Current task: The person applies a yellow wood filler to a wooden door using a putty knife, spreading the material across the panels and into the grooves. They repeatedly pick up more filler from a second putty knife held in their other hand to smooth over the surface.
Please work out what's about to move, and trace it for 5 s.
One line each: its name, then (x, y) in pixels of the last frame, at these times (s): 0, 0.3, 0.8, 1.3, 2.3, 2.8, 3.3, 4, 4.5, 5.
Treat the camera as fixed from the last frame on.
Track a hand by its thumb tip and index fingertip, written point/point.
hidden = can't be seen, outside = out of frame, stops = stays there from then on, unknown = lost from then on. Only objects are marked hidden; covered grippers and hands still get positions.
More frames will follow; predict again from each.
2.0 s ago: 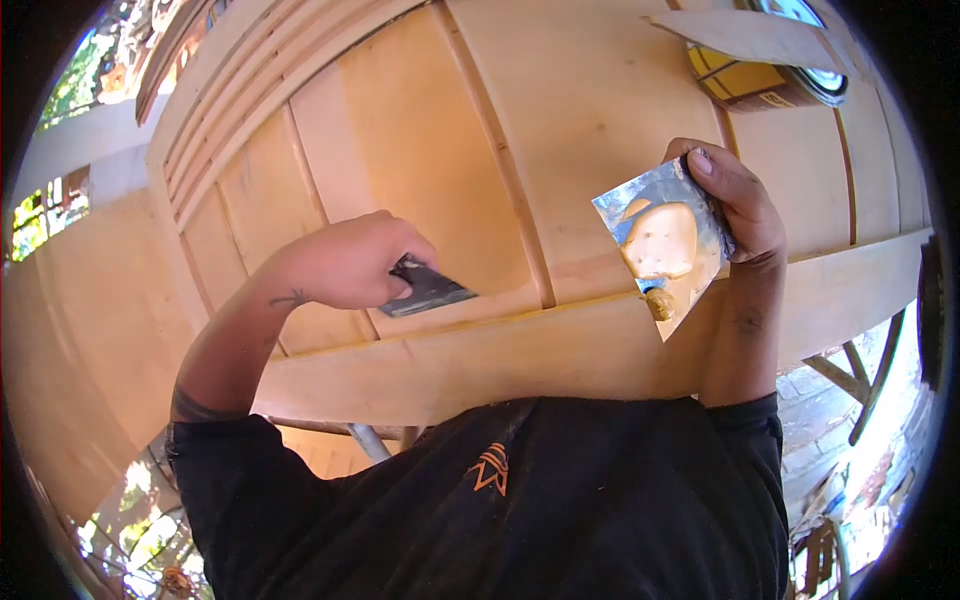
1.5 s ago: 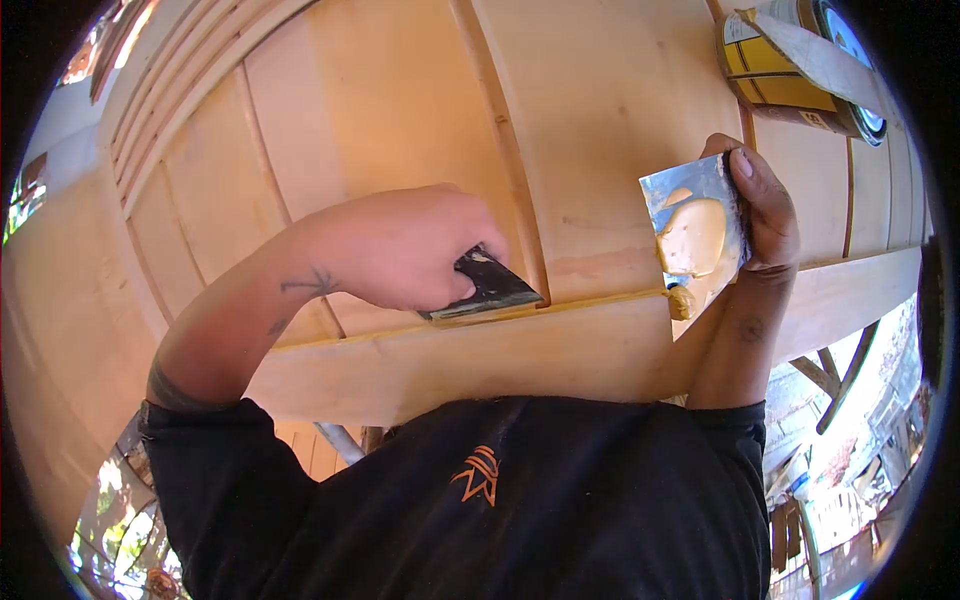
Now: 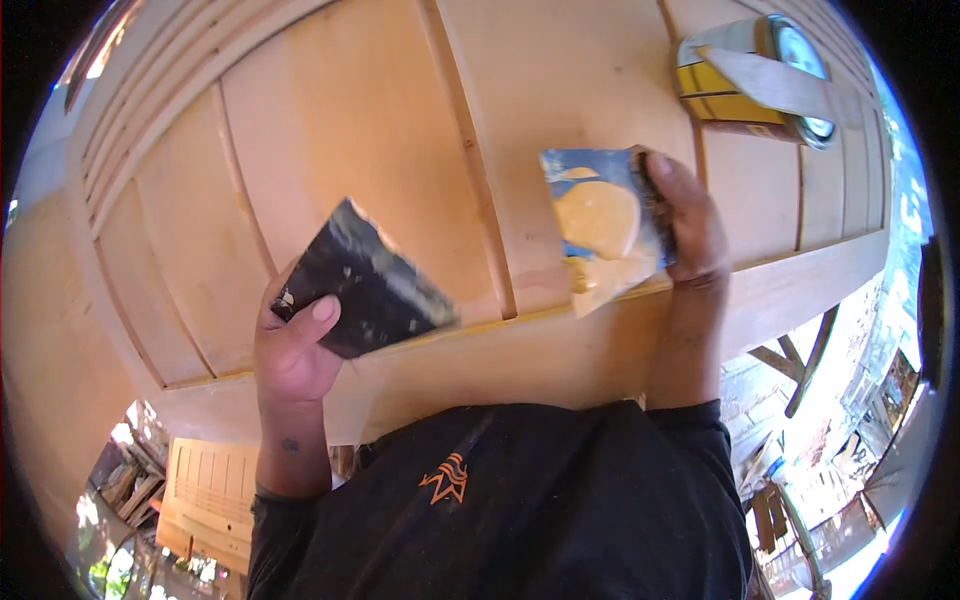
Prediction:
small dark metal putty scraper: (360, 285) (462, 444) (424, 515) (481, 542) (263, 42) (272, 84) (340, 352) (292, 11) (393, 303) (223, 63)
wide metal putty blade loaded with yellow filler: (605, 222) (574, 353) (572, 449) (524, 479) (527, 160) (530, 158) (518, 173) (532, 145) (538, 145) (548, 136)
left hand: (330, 306)/(343, 249) (446, 457)/(487, 472) (419, 527)/(442, 534) (453, 560)/(494, 540) (229, 71)/(269, 32) (251, 107)/(291, 75) (359, 372)/(388, 329) (272, 25)/(313, 4) (362, 331)/(399, 290) (198, 86)/(233, 50)
right hand: (659, 155)/(615, 160) (656, 282)/(593, 285) (649, 419)/(603, 411) (572, 459)/(541, 450) (609, 122)/(569, 119) (620, 114)/(571, 116) (605, 134)/(558, 136) (615, 109)/(572, 111) (621, 122)/(584, 109) (629, 108)/(594, 94)

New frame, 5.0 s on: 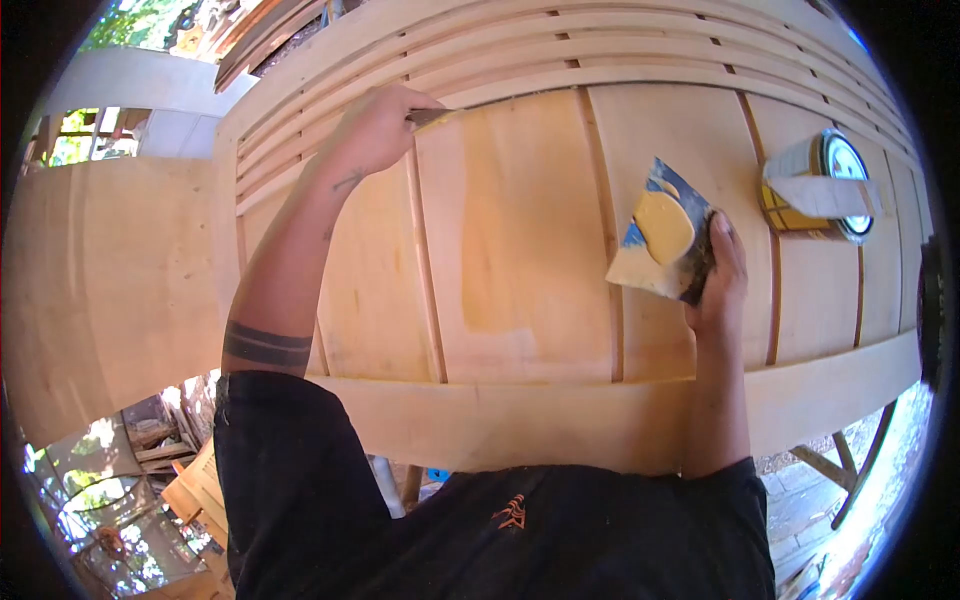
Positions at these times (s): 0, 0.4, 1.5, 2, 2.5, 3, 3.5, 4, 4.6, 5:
small dark metal putty scraper: (426, 115) (449, 118) (397, 135) (416, 152) (426, 284) (460, 97) (488, 355) (515, 89) (523, 108) (518, 354)
wide metal putty blade loaded with yellow filler: (665, 235) (664, 242) (649, 245) (645, 249) (637, 255) (645, 244) (638, 249) (660, 235) (651, 237) (672, 241)
left hand: (403, 126)/(434, 108) (422, 129)/(449, 111) (369, 156)/(407, 130) (398, 156)/(433, 148) (397, 297)/(446, 272) (437, 108)/(465, 101) (455, 351)/(491, 332) (488, 95)/(512, 85) (484, 129)/(517, 112) (513, 373)/(542, 339)
right hand: (721, 217)/(698, 204) (722, 221)/(694, 211) (706, 220)/(679, 214) (702, 221)/(672, 216) (692, 229)/(664, 221) (705, 218)/(680, 211) (693, 228)/(668, 218) (718, 212)/(690, 211) (711, 214)/(683, 210) (728, 230)/(704, 216)

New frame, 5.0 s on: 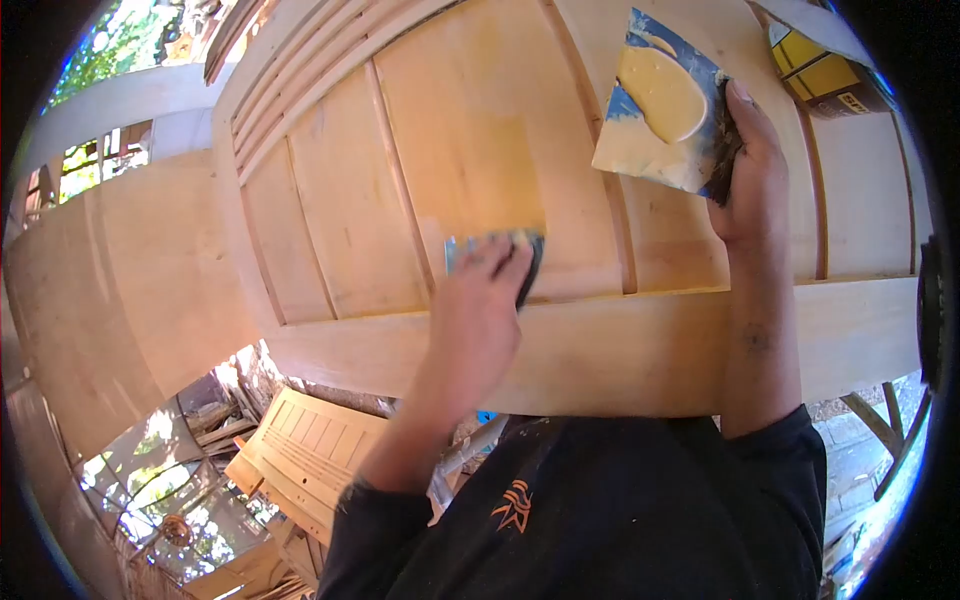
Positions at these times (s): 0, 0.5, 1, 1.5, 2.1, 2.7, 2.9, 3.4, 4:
small dark metal putty scraper: (495, 262) (461, 45) (510, 278) (485, 115) (446, 207) (469, 322) (404, 176) (455, 302) (436, 271)
wide metal putty blade loaded with yellow filler: (665, 108) (656, 103) (647, 116) (659, 104) (660, 114) (665, 117) (661, 114) stops
left hand: (492, 286)/(522, 242) (422, 64)/(460, 43) (512, 319)/(541, 263) (450, 147)/(493, 118) (424, 230)/(469, 197) (456, 344)/(494, 297) (377, 207)/(418, 165) (435, 324)/(475, 287) (403, 278)/(441, 247)
right hand: (732, 86)/(698, 74) (721, 67)/(690, 68) (717, 82)/(686, 73) (726, 75)/(696, 69) (730, 83)/(705, 76) (724, 84)/(696, 77) (721, 81)/(692, 74) (717, 81)/(687, 77) (713, 81)/(684, 76)

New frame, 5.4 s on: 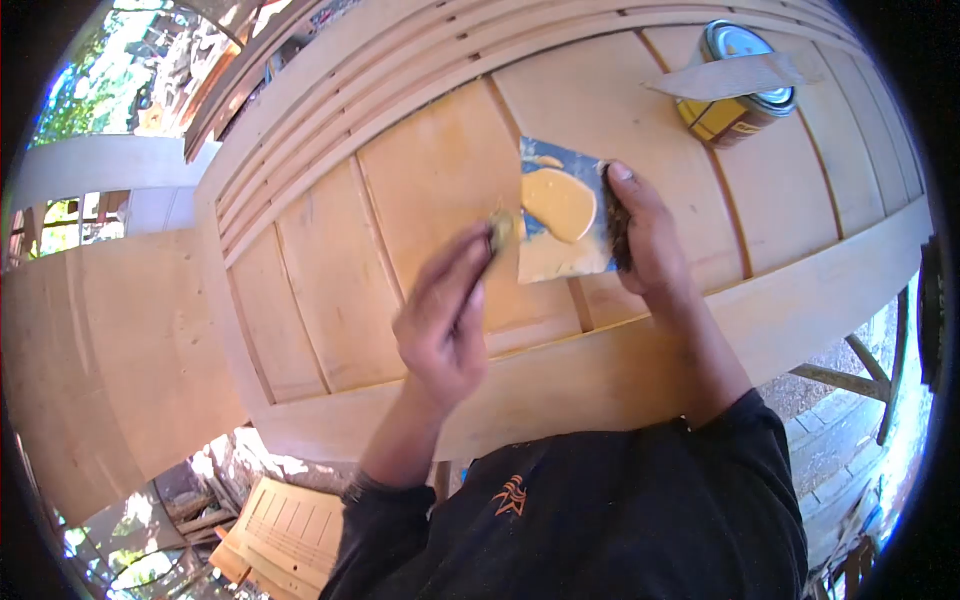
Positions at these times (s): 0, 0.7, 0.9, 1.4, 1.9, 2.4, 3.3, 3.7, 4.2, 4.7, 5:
small dark metal putty scraper: (492, 240) (489, 375) (461, 323) (475, 313) (339, 227) (364, 204) (582, 350) (569, 368) (506, 319) (512, 302) (531, 313)
wide metal putty blade loaded with yellow filler: (570, 210) (557, 323) (581, 331) (561, 249) (606, 226) (619, 198) (605, 301) (601, 291) (669, 280) stops
left hand: (475, 280)/(470, 235) (502, 387)/(517, 392) (447, 353)/(460, 325) (457, 341)/(464, 312) (325, 253)/(346, 224) (355, 231)/(379, 196) (536, 385)/(593, 334) (515, 387)/(567, 356) (495, 357)/(522, 339) (504, 328)/(532, 307) (511, 344)/(536, 319)
right hand: (613, 161)/(580, 175) (621, 257)/(579, 278) (652, 247)/(603, 267) (630, 198)/(591, 204) (658, 191)/(630, 187) (672, 172)/(650, 167) (666, 273)/(624, 279) (656, 253)/(627, 265) (731, 285)/(708, 265) (738, 285)/(719, 263) (737, 285)/(716, 263)

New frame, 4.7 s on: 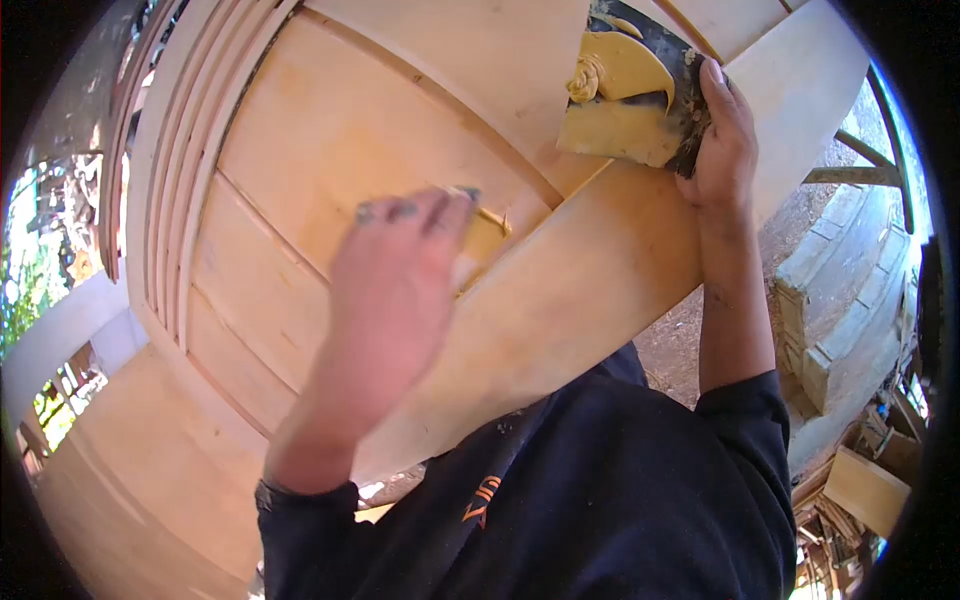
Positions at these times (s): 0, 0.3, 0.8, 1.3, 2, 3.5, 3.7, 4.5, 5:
small dark metal putty scraper: (427, 213) (459, 214) (464, 234) (447, 234) (445, 227) (411, 217) (418, 167) (414, 239) (347, 277)
wide metal putty blade loaded with yellow filler: (630, 87) (629, 96) (625, 96) (629, 90) (633, 88) (632, 92) (633, 89) (641, 91) (653, 89)
left hand: (434, 252)/(458, 205) (452, 267)/(472, 219) (483, 279)/(505, 230) (456, 280)/(487, 232) (430, 256)/(484, 210) (394, 261)/(442, 222) (382, 201)/(442, 151) (425, 302)/(456, 269) (353, 317)/(387, 290)

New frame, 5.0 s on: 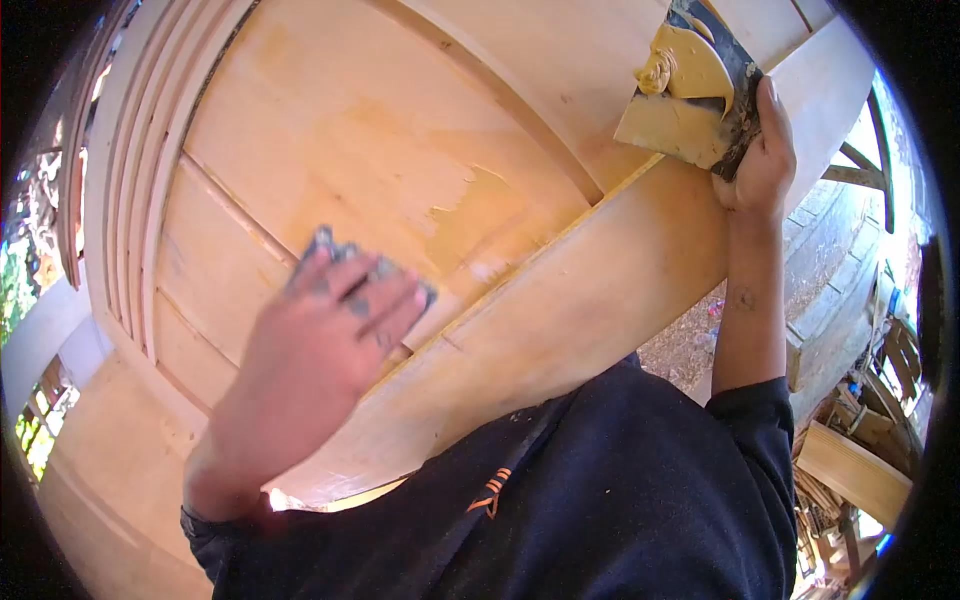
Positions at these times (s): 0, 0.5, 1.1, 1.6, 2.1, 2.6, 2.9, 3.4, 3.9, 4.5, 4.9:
small dark metal putty scraper: (365, 285) (388, 313) (422, 260) (350, 198) (465, 236) (457, 215) (448, 251) (471, 235) (480, 171) (496, 205) hidden
left hand: (377, 335)/(415, 299) (413, 344)/(435, 309) (437, 328)/(477, 288) (312, 242)/(363, 182) (449, 286)/(525, 243) (472, 295)/(510, 249) (471, 317)/(509, 275) (493, 281)/(512, 263) (426, 175)/(483, 148) (499, 257)/(547, 235) (546, 219)/(574, 206)
right hand: (766, 87)/(730, 63) (765, 82)/(728, 56) (762, 86)/(732, 61) (762, 83)/(729, 60) (779, 80)/(735, 51) (779, 79)/(735, 53) (780, 76)/(732, 49) (778, 75)/(730, 44) (778, 76)/(733, 49) stops

